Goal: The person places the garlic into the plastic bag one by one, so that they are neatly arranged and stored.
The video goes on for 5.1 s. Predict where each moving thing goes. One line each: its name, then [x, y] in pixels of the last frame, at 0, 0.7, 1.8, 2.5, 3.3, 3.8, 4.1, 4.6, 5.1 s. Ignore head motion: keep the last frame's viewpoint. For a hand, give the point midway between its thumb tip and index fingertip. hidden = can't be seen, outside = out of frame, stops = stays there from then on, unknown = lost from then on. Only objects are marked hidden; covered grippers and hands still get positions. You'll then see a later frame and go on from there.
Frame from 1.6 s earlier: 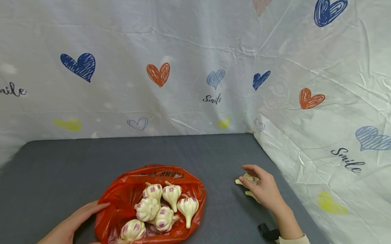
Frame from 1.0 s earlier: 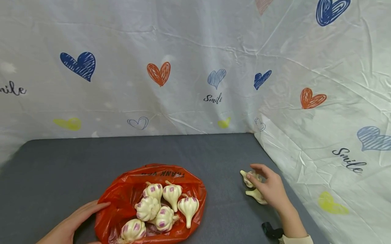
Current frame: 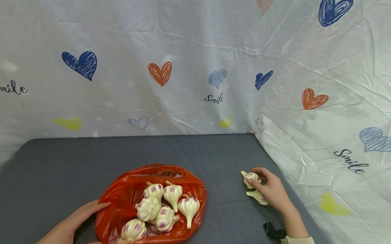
white garlic bulb with purple marks: [251, 180] [251, 180] [251, 177] [248, 175] [241, 171] [238, 170] [235, 169] [226, 170] [214, 171]
right hand: [248, 174] [246, 176] [246, 174] [244, 171] [236, 169] [233, 167] [230, 167] [220, 169] [208, 172]

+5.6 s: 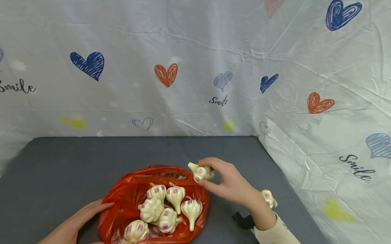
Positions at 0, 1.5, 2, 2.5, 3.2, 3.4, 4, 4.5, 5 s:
white garlic bulb with purple marks: [202, 174] [173, 197] [170, 199] stops
right hand: [196, 175] [164, 198] [162, 200] [162, 199] [164, 198] [165, 196] [177, 189] [195, 180] [203, 177]

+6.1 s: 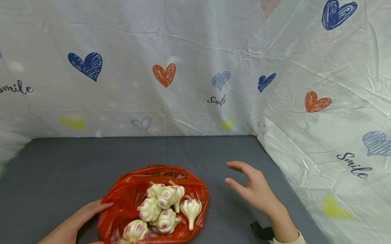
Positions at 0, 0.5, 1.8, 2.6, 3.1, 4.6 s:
white garlic bulb with purple marks: [263, 197] [263, 197] [263, 197] [264, 198] [263, 196] [251, 185]
right hand: [225, 174] [234, 176] [245, 183] [250, 190] [250, 189] [239, 182]

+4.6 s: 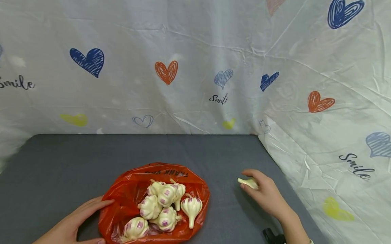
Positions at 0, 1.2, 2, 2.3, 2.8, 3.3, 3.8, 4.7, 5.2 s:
white garlic bulb with purple marks: [253, 184] [241, 178] [231, 175] [229, 174] [222, 172] [215, 171] [210, 172] [199, 176] [196, 179]
right hand: [239, 181] [227, 175] [218, 172] [215, 171] [208, 170] [201, 170] [196, 171] [186, 175] [183, 178]

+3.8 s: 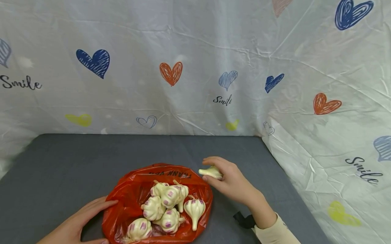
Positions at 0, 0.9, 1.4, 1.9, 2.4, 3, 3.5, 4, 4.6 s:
white garlic bulb with purple marks: [214, 174] [203, 178] [200, 181] [196, 186] [192, 190] [186, 197] [184, 199] [184, 199] hidden
right hand: [200, 172] [190, 176] [186, 179] [182, 186] [178, 190] [171, 198] stops

